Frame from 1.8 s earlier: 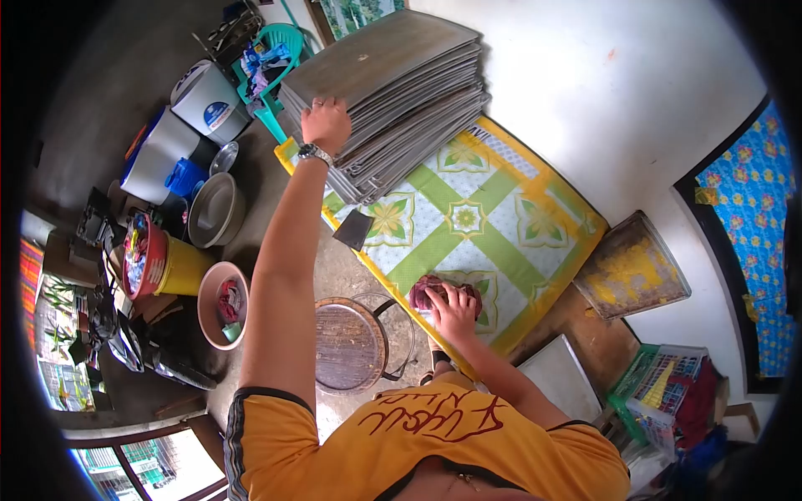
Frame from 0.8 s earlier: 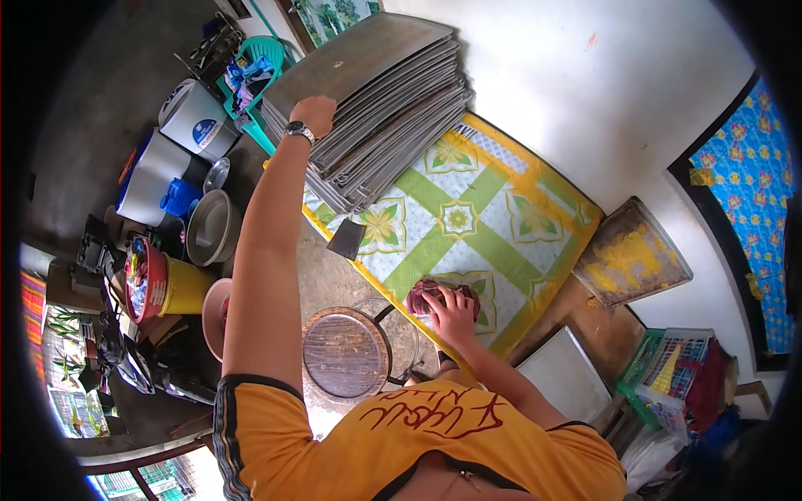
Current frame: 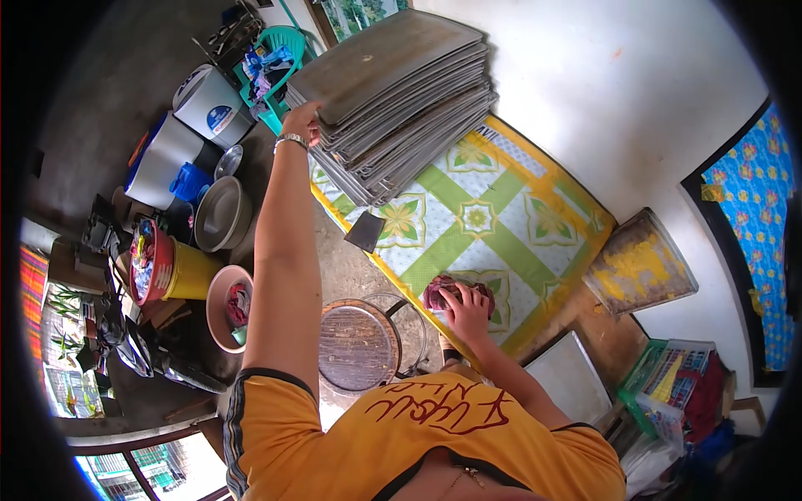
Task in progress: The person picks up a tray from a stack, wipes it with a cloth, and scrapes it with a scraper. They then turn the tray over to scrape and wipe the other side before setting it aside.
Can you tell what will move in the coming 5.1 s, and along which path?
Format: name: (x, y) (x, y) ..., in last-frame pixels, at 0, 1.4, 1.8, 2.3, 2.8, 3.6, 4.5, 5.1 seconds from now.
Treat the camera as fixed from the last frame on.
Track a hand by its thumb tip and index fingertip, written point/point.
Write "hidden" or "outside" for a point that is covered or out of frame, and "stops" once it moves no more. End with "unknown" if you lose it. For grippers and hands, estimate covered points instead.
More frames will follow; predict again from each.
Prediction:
gray metal baking tray: (378, 60) (372, 88) (402, 233) (418, 288) (450, 292) (449, 298) (458, 294) (451, 297)
maroon cloth: (456, 296) (462, 281) (572, 250) (555, 211) (545, 213) stops
dark flat scraper: (365, 230) (365, 230) (365, 230) (365, 230) (358, 230) (490, 267) (415, 294) (486, 275)
left hand: (323, 103)/(316, 116) (296, 135)/(298, 126) (316, 291)/(321, 281) (360, 345)/(364, 331) (396, 354)/(402, 350) (391, 356)/(380, 329) (402, 357)/(394, 333) (385, 344)/(382, 326)
right hand: (452, 308)/(444, 290) (468, 291)/(471, 275) (573, 251)/(581, 250) (550, 218)/(558, 207) (363, 239)/(383, 216) (494, 254)/(503, 257) (426, 295)/(442, 281) (480, 273)/(505, 261)

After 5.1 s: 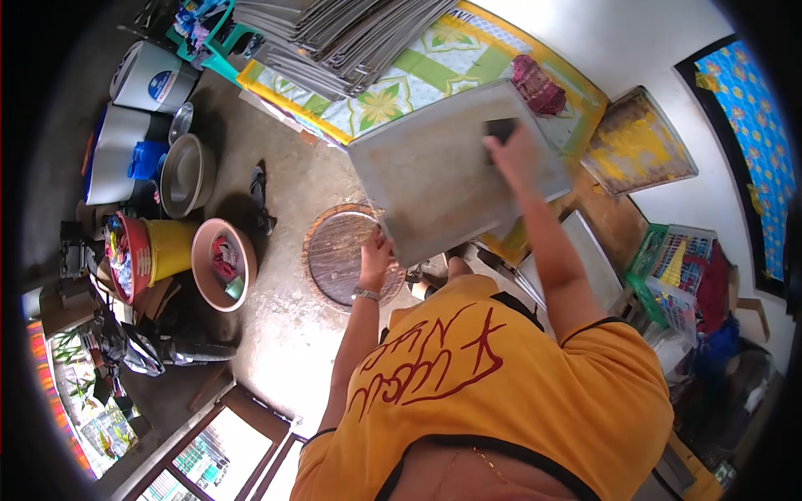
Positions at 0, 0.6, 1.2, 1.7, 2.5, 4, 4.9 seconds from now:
dark flat scraper: (500, 135) (564, 177) (420, 224) (496, 147) (474, 89) (467, 143) (379, 204)
left hand: (393, 240)/(385, 222) (408, 256)/(406, 239) (408, 254)/(406, 237) (404, 253)/(383, 227) (406, 249)/(382, 226) (410, 258)/(414, 253) (410, 252)/(416, 250)
right hand: (487, 140)/(510, 127) (539, 180)/(565, 171) (431, 223)/(447, 194) (487, 164)/(504, 136) (472, 110)/(489, 94) (452, 157)/(471, 133) (385, 216)/(397, 180)

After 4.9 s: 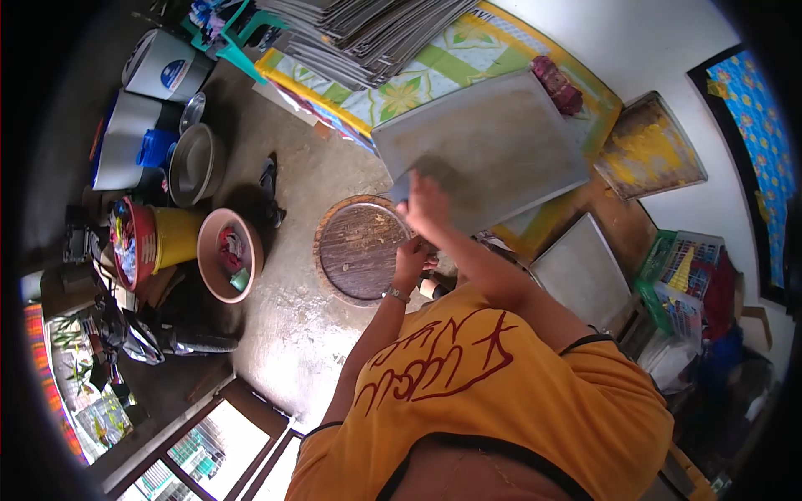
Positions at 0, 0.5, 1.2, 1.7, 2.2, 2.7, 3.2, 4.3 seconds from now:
dark flat scraper: (402, 190) (501, 160) (534, 157) (443, 174) (537, 115) (481, 105) (527, 86) (393, 140)
left hand: (427, 244)/(433, 242) (418, 242)/(414, 226) (426, 243)/(427, 232) (430, 243)/(433, 239) (423, 232)/(401, 212) (434, 238)/(409, 225) (437, 237)/(419, 228) (437, 237)/(409, 227)
right hand: (404, 206)/(418, 170) (503, 173)/(524, 147) (515, 167)/(538, 149) (439, 190)/(458, 159) (525, 126)/(553, 109) (484, 117)/(503, 93) (527, 97)/(553, 82) (396, 158)/(403, 122)

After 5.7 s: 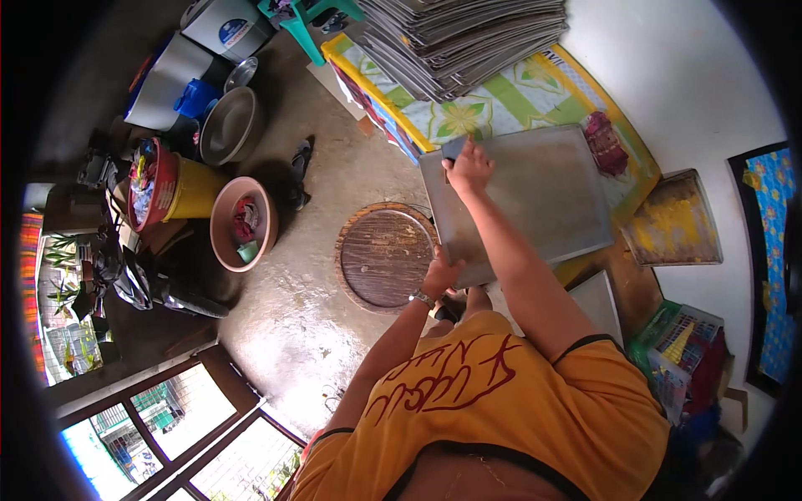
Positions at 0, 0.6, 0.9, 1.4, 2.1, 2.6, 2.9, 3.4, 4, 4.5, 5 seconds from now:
dark flat scraper: (455, 150) (458, 181) (440, 190) (443, 145) (479, 184) (581, 189) (604, 159) (577, 152) (597, 134) (513, 132) (506, 135)
left hand: (463, 261)/(436, 245) (463, 261)/(446, 251) (464, 261)/(447, 249) (461, 260)/(444, 251) (456, 269)/(452, 264) (458, 258)/(431, 230) (461, 258)/(428, 225) stops
right hand: (437, 165)/(461, 136) (454, 194)/(475, 164) (438, 206)/(459, 174) (438, 159)/(455, 127) (468, 194)/(496, 173) (569, 190)/(598, 186) (595, 165)/(621, 155) (572, 162)/(593, 140) (603, 138)/(610, 128) (510, 140)/(512, 128) (505, 138)/(506, 134)

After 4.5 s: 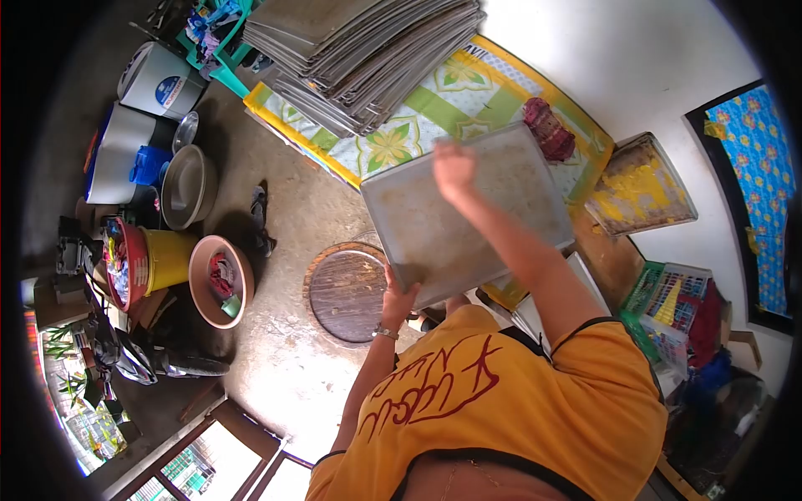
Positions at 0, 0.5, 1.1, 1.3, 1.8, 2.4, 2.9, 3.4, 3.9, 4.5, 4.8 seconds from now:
gray metal baking tray: (466, 210) (469, 213) (465, 215) (469, 217) (464, 218) (468, 216) (471, 218) stops
dark flat scraper: (444, 147) (437, 151) (531, 124) (392, 171) (520, 173) (527, 236) (487, 254) (441, 268) (418, 266) (415, 266) (411, 268)
left hand: (418, 286)/(381, 260) (418, 286)/(382, 261) (418, 285)/(382, 260) (418, 285)/(382, 260) (418, 285)/(381, 261) (416, 282)/(381, 258) (416, 281)/(380, 258) (405, 275)/(394, 265) (371, 277)/(386, 273) stops
right hand: (442, 155)/(442, 143) (436, 154)/(437, 150) (529, 132)/(538, 117) (401, 175)/(399, 164) (499, 174)/(521, 158) (530, 242)/(554, 221) (499, 257)/(524, 234) (445, 276)/(466, 247) (424, 275)/(438, 247) (418, 275)/(433, 247) (415, 277)/(427, 248)

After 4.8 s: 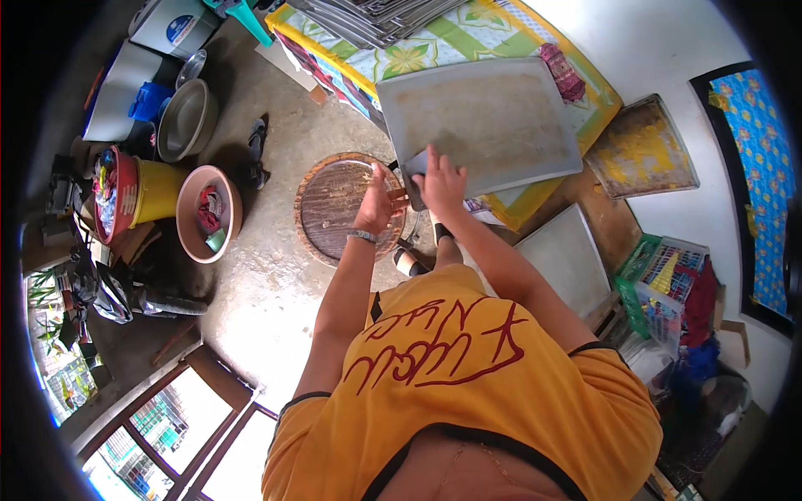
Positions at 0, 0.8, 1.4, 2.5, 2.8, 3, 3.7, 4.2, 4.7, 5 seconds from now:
dark flat scraper: (417, 165) (426, 164) (448, 159) (485, 111) (466, 108) (485, 97) (437, 110) (453, 136) (519, 129) (483, 152)
left hand: (373, 165)/(385, 173) (374, 171)/(388, 180) (372, 172)/(386, 180) (421, 192)/(405, 165) (424, 193)/(405, 166) (424, 193)/(402, 169) stops
right hand: (419, 176)/(436, 145) (424, 181)/(447, 145) (436, 176)/(465, 141) (489, 124)/(508, 95) (466, 123)/(487, 93) (470, 110)/(495, 86) (441, 118)/(457, 85) (458, 147)/(474, 112) (506, 143)/(532, 119) (485, 168)/(509, 134)

